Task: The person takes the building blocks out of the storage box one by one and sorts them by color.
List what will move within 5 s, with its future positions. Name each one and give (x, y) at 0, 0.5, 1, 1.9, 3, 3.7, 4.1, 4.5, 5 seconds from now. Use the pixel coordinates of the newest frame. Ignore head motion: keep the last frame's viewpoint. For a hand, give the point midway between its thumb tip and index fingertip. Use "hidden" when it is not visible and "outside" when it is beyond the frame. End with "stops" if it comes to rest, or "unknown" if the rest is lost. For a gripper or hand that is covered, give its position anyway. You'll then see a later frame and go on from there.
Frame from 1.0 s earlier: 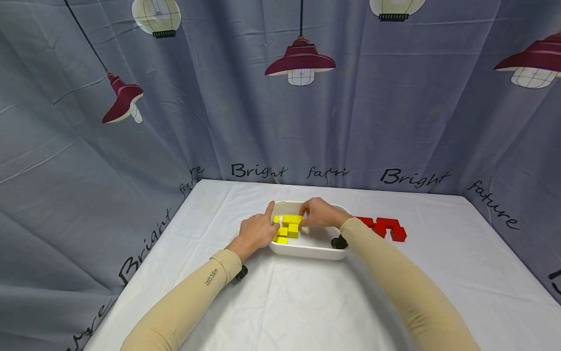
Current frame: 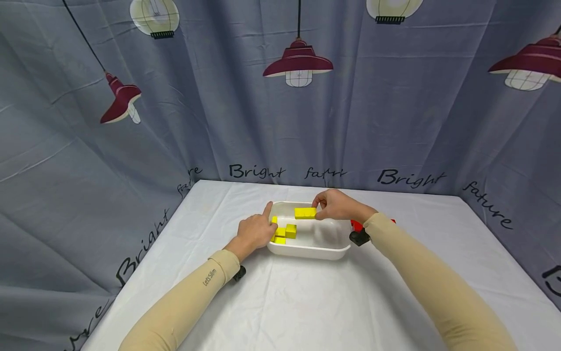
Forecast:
medium yellow rectangular block: (305, 213) (322, 213) (340, 217) (364, 228) (362, 246) stops
right hand: (321, 215) (338, 215) (357, 219) (383, 233) (378, 249) (377, 250) (378, 248) (375, 240) (358, 229)

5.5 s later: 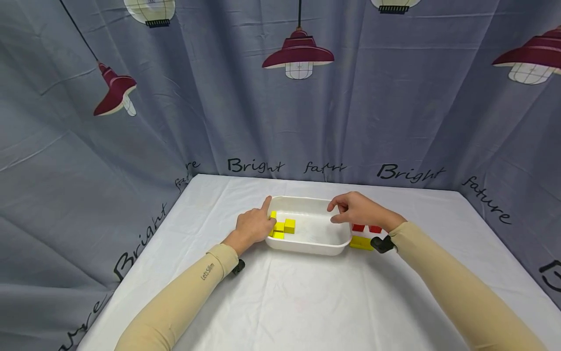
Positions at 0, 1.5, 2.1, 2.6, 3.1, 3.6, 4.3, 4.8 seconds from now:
yellow cube: (289, 226) (289, 226) (289, 225) (290, 226) (296, 221) (308, 214) (329, 214) (348, 218)
right hand: (337, 218) (301, 222) (299, 226) (301, 226) (306, 221) (318, 216) (340, 216) (358, 219)

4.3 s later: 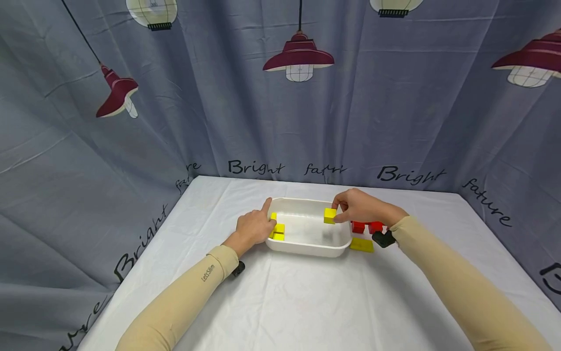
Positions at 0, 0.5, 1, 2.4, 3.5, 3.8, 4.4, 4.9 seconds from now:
yellow cube: (330, 215) (348, 219) (365, 225) (384, 244) stops
right hand: (340, 217) (359, 221) (377, 228) (394, 247) (388, 237) (379, 233) (349, 223) (328, 219)

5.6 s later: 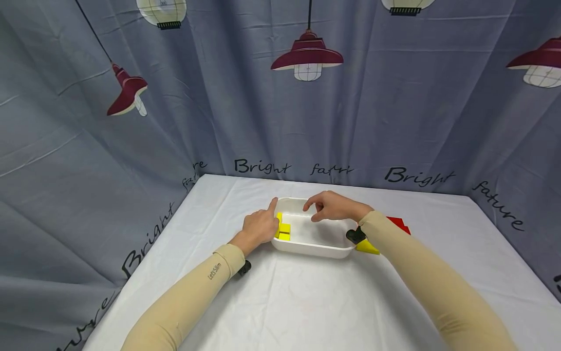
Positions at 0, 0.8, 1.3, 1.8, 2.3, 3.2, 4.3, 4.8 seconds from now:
long yellow bar block: (279, 222) (279, 222) (279, 222) (280, 222) (283, 226) (288, 225) (309, 214) (327, 211)
yellow cube: (285, 229) (285, 229) (285, 229) (285, 229) (289, 230) (295, 233) stops
right hand: (315, 216) (298, 216) (292, 217) (290, 218) (294, 221) (305, 220) (328, 208) (348, 205)

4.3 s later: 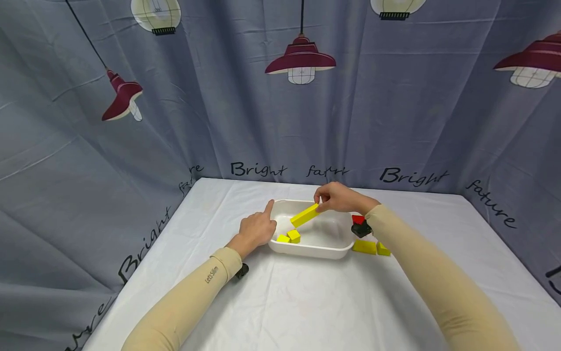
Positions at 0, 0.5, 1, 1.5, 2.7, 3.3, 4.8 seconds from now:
long yellow bar block: (305, 215) (322, 212) (347, 211) (376, 219) (415, 242) (414, 251) (406, 251)
right hand: (324, 209) (342, 205) (370, 206) (399, 216) (438, 240) (436, 250) (429, 245)

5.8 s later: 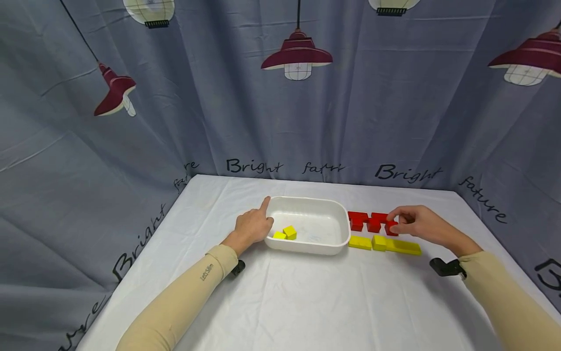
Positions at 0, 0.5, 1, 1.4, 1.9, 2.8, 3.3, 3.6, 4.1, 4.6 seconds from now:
right hand: (395, 226) (376, 222) (356, 220) (341, 218) (325, 215) (308, 218) (300, 221) (298, 221) (296, 223) (298, 230)

